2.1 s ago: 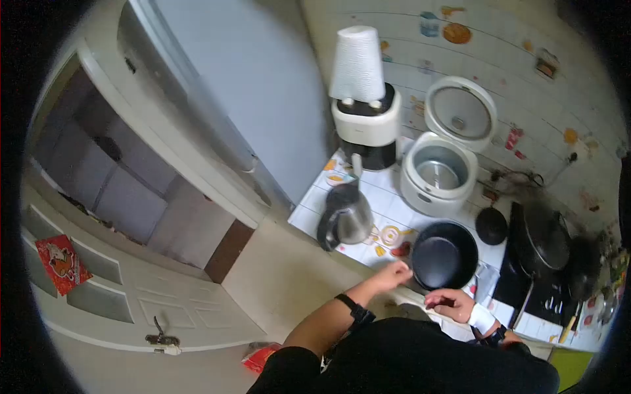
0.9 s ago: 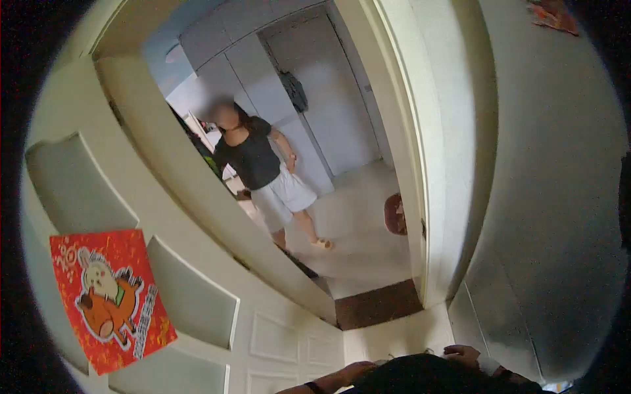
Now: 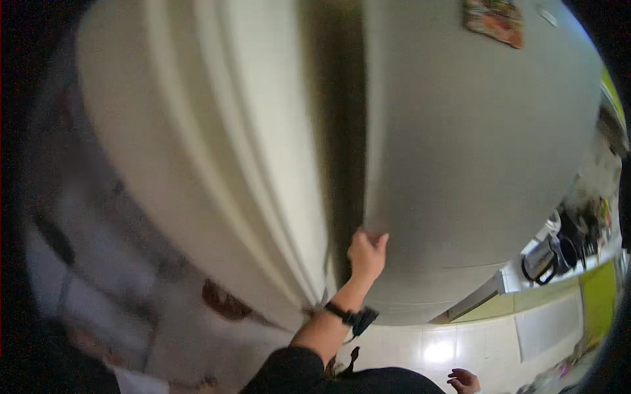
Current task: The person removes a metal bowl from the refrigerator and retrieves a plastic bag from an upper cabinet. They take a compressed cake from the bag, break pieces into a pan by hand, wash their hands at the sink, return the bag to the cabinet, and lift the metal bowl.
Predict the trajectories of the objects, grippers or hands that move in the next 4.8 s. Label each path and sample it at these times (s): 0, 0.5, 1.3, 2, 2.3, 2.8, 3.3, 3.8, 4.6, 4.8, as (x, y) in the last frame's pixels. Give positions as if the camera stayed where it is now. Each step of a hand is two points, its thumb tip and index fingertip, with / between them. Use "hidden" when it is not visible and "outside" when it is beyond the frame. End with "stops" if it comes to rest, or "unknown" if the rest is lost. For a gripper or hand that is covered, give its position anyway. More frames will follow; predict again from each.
steel bowl: hidden hidden (440, 132) (444, 134) (455, 143) (451, 296) outside outside outside outside
metal ladle: hidden hidden hidden hidden (450, 153) (423, 314) outside outside outside outside
gray refrigerator door: (473, 138) (506, 262) (572, 252) (578, 255) (575, 255) (568, 249) (557, 280) (551, 185) stops
left hand: (385, 236)/(367, 228) (400, 376)/(386, 360) (433, 159)/(429, 160) (420, 121)/(413, 120) (417, 139)/(416, 140) (377, 312)/(382, 300) outside outside outside outside
right hand: (452, 380)/(454, 370) (492, 365)/(498, 347) (547, 380)/(552, 372) (550, 385)/(554, 375) (551, 378)/(554, 370) (553, 373)/(555, 362) (565, 353)/(557, 344) (565, 327)/(559, 322) (570, 312)/(565, 308) (568, 309)/(563, 306)

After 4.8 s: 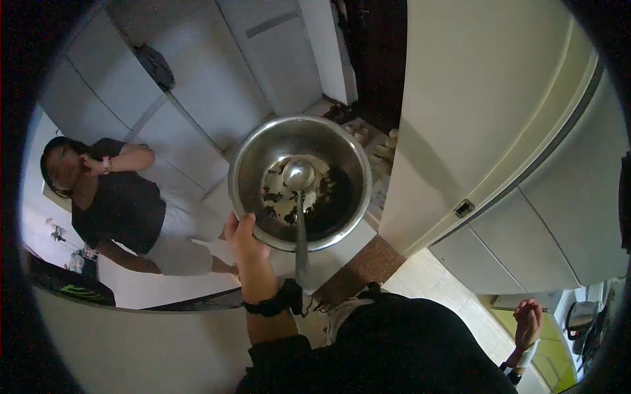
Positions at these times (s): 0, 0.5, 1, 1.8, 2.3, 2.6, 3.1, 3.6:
steel bowl: (300, 184) (338, 192) (511, 259) (573, 321) (573, 310) (574, 306) (578, 294) (573, 290)
metal ladle: (300, 205) (311, 209) (483, 268) (561, 329) (562, 321) (564, 316) (569, 302) (564, 296)
steel electric kettle: (581, 317) (581, 317) (581, 317) (581, 317) (586, 314) (587, 314) (590, 313) (594, 312)
left hand: (247, 215)/(246, 202) (313, 212)/(314, 201) (477, 234)/(481, 224) (566, 302)/(567, 302) (563, 306)/(563, 299) (564, 304)/(564, 298) (570, 287)/(570, 281) (563, 290)/(562, 284)
right hand: (531, 311)/(529, 302) (525, 315)/(521, 309) (531, 366)/(529, 360) (564, 358)/(565, 358) (577, 329)/(575, 329) (578, 334)/(577, 331) (582, 332)/(583, 328) (585, 332)/(587, 327)

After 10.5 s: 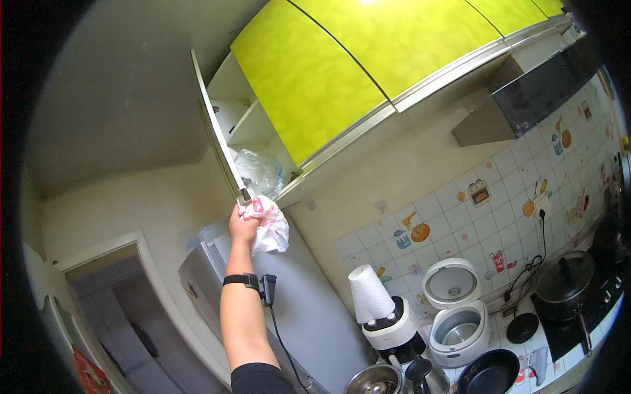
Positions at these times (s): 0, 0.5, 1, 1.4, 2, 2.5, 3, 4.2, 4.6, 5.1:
lime green cabinet door: hidden hidden (252, 140) (281, 203) hidden hidden hidden hidden hidden hidden
white plastic bag with red print: hidden hidden (316, 215) (334, 246) outside outside outside outside outside outside
gray cloth: (537, 363) (537, 363) (537, 363) (537, 363) (537, 359) (545, 352) (583, 328) hidden hidden hidden
black inner cooking pot: (489, 374) (489, 374) (489, 374) (489, 374) (489, 374) (489, 374) (489, 374) (489, 374) (489, 374) (500, 365)

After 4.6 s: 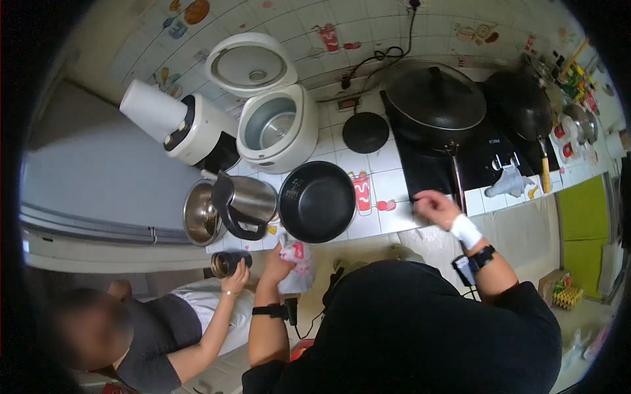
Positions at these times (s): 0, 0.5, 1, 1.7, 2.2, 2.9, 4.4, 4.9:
white plastic bag with red print: (296, 264) (321, 254) (309, 241) (293, 224) (308, 242) (296, 225) (300, 232) (300, 232)
black inner cooking pot: (317, 202) (333, 187) (346, 177) stops
left hand: (296, 263)/(291, 244) (318, 256)/(313, 230) (307, 245)/(299, 220) (277, 245)/(262, 229) (296, 255)/(281, 239) (268, 232)/(264, 228) (297, 299)/(306, 280) (248, 231)/(238, 233)
right hand: (422, 208)/(418, 198) (373, 198)/(371, 187) (397, 209)/(396, 191) (309, 239)/(302, 220) (327, 253)/(320, 249) (323, 250)/(317, 243) (322, 290)/(309, 281) (339, 270)/(329, 259)

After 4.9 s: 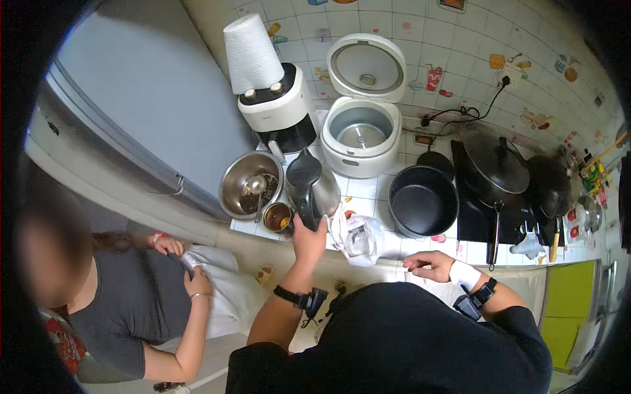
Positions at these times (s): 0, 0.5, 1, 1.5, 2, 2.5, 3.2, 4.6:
steel electric kettle: (312, 188) (321, 181) stops
white plastic bag with red print: (359, 238) (359, 238) (355, 238) (360, 239) (364, 234) (377, 240) (381, 248) (381, 248)
clear plastic bag with dark cake: (362, 236) (362, 236) (363, 233) (365, 230) (366, 227) (367, 217) (363, 218) (369, 224)
left hand: (320, 217)/(302, 216) (334, 207)/(322, 208) (351, 254)/(348, 247) (357, 248)/(352, 242) (345, 217)/(346, 216) (369, 223)/(355, 201) (340, 210)/(348, 202) (342, 217)/(341, 209)
right hand: (412, 277)/(403, 265) (414, 276)/(406, 267) (375, 267)/(370, 259) (376, 260)/(371, 249) (387, 243)/(376, 222) (382, 223)/(384, 215) (393, 218)/(390, 205) (410, 230)/(401, 219)

